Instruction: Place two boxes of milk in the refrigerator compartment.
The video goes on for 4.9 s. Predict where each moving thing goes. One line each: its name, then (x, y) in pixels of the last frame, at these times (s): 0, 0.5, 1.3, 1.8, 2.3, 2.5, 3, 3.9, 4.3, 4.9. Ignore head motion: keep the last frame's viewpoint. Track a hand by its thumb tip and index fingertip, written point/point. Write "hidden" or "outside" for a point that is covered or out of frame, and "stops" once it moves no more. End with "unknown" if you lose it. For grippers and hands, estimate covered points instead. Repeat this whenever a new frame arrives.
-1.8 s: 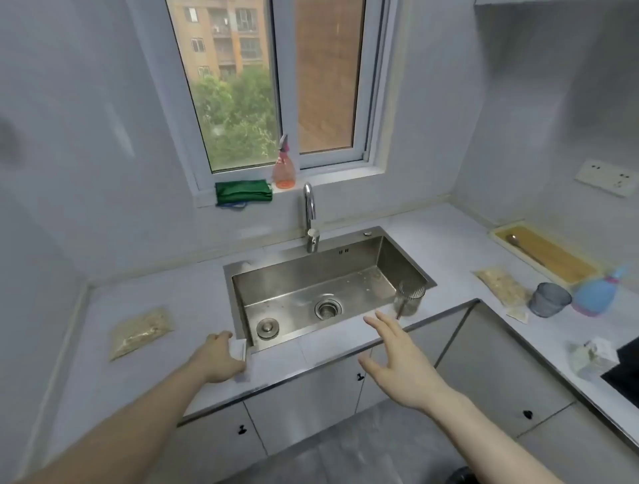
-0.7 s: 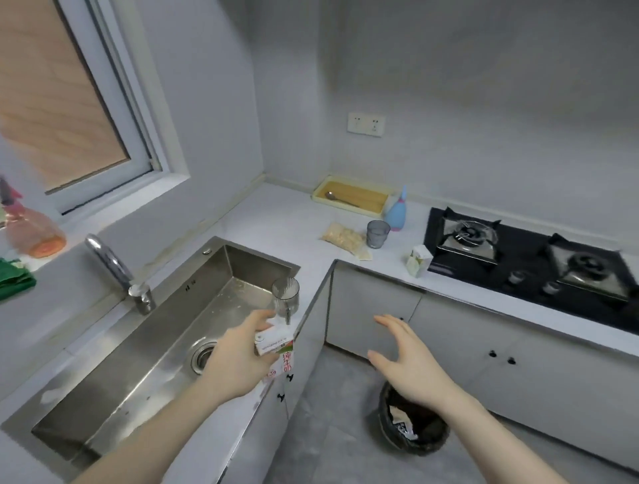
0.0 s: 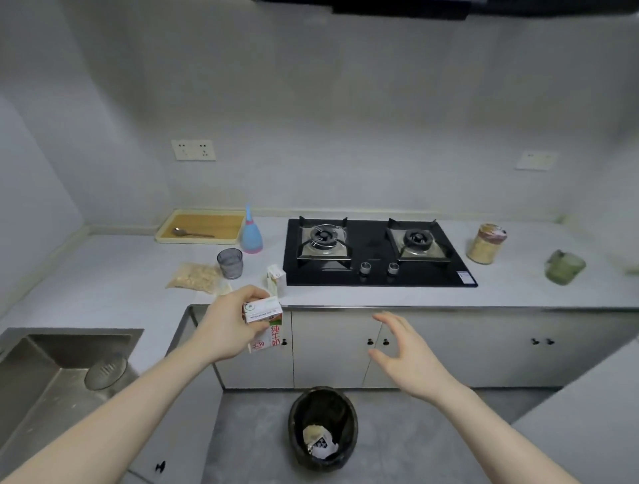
milk carton with red lettering: (264, 323) (244, 290) (235, 273) (261, 273) (337, 275) (386, 282) (521, 316) (593, 235) (635, 215) (634, 217)
milk carton with green lettering and straw: (277, 280) (277, 280) (277, 278) (293, 279) (357, 271) (402, 275) (519, 304) (587, 227) (626, 205) (623, 208)
left hand: (266, 326)/(269, 304) (240, 298)/(245, 274) (234, 278)/(237, 266) (260, 278)/(267, 265) (339, 277)/(349, 265) (389, 283)/(398, 271) (534, 313)/(528, 281) (603, 235)/(592, 213) outside/(629, 193) outside/(627, 196)
right hand: (372, 350)/(373, 316) (317, 288)/(318, 269) (271, 275)/(281, 275) (292, 272)/(293, 265) (356, 271)/(358, 261) (404, 276)/(405, 266) (538, 312)/(529, 295) outside outside outside

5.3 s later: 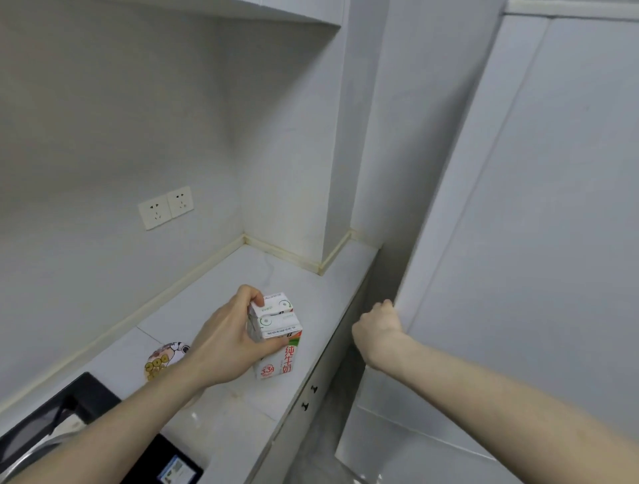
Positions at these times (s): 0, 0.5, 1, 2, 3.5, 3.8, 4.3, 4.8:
milk carton with red lettering: (278, 344) (266, 397) (286, 427) (394, 398) (531, 211) (520, 216) (523, 214) (527, 212)
milk carton with green lettering and straw: (271, 306) (262, 354) (284, 380) (405, 344) (615, 239) (602, 232) (575, 224) (571, 223)
white upper refrigerator door: (529, 254) (608, 327) outside outside stops
left hand: (288, 337)/(260, 306) (274, 396)/(250, 351) (296, 427)/(273, 379) (394, 382)/(377, 348) (539, 198)/(549, 181) (515, 212)/(530, 190) (522, 210)/(533, 183) (521, 213)/(537, 183)
right hand: (371, 338)/(371, 320) (372, 434)/(367, 418) (375, 447)/(375, 429) (423, 350)/(394, 352) outside/(628, 233) (625, 223)/(617, 222) (595, 222)/(596, 215) (583, 234)/(583, 223)

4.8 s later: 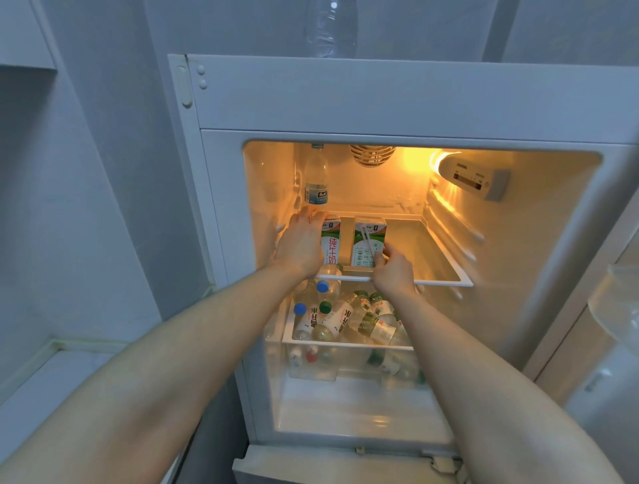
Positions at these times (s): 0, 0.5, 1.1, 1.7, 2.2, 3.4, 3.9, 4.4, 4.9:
white upper refrigerator door: (601, 369) (601, 369) (601, 369) (601, 369) (601, 369) (601, 369) (497, 445) (445, 331) (412, 296)
left hand: (321, 245)/(325, 212) (318, 278)/(324, 234) outside/(241, 452) outside unknown
right hand: (378, 251)/(378, 239) (374, 274)/(390, 246) outside/(362, 453) outside outside unknown

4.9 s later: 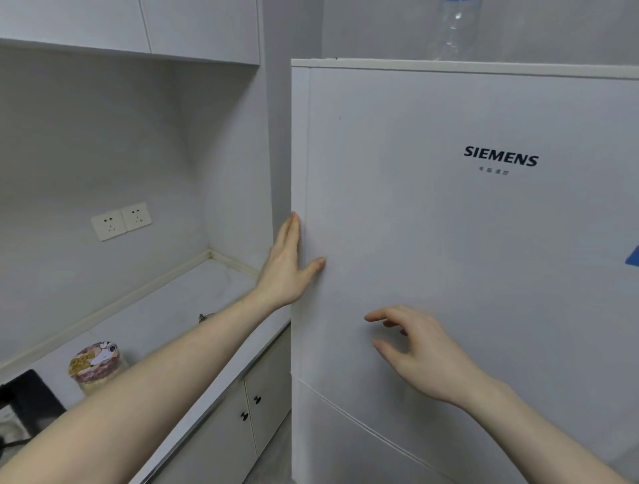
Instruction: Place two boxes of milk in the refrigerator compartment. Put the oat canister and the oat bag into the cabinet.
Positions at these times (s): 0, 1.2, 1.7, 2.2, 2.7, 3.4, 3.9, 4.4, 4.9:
white upper refrigerator door: (464, 269) (422, 238) (422, 238) (422, 238) hidden hidden hidden hidden hidden
oat canister with patterned lid: (98, 367) (98, 367) (98, 367) (98, 367) (98, 367) (98, 367) (98, 367) (104, 375) (99, 381)
left hand: (320, 257)/(289, 213) (278, 319)/(298, 267) outside/(165, 454) unknown
right hand: (378, 342)/(367, 320) (339, 343)/(329, 321) (291, 418)/(271, 393) outside outside (15, 483)/outside (79, 411)/(76, 373) (85, 386)/(86, 345) (85, 390)/(76, 358)

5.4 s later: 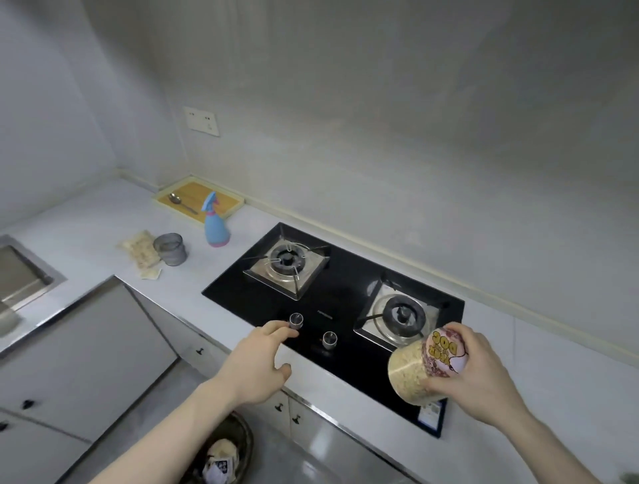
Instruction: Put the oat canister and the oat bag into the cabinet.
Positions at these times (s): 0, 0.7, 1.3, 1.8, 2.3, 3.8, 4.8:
oat canister with patterned lid: (426, 365) (205, 307) (144, 270) (107, 258) (101, 252) (105, 248) (105, 248)
left hand: (289, 363)/(299, 328) (78, 350)/(93, 311) (3, 306)/(15, 277) outside/(20, 249) outside/(0, 238) outside outside
right hand: (424, 386)/(440, 331) (179, 324)/(192, 268) (113, 271)/(131, 235) (63, 255)/(94, 228) (61, 249)/(85, 223) outside outside

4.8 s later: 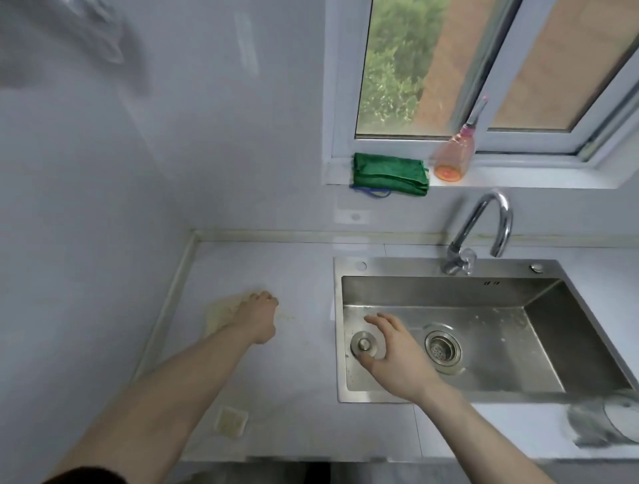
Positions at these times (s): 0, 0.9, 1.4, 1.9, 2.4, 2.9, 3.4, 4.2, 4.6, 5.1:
clear bag of oats: (228, 314) (236, 324) (330, 308) outside outside outside outside hidden hidden hidden
left hand: (265, 321)/(274, 300) (246, 303)/(255, 308) (323, 278)/(324, 281) outside outside outside outside unknown
right hand: (359, 352)/(366, 317) (374, 360)/(376, 331) (453, 387)/(458, 352) outside outside outside outside unknown

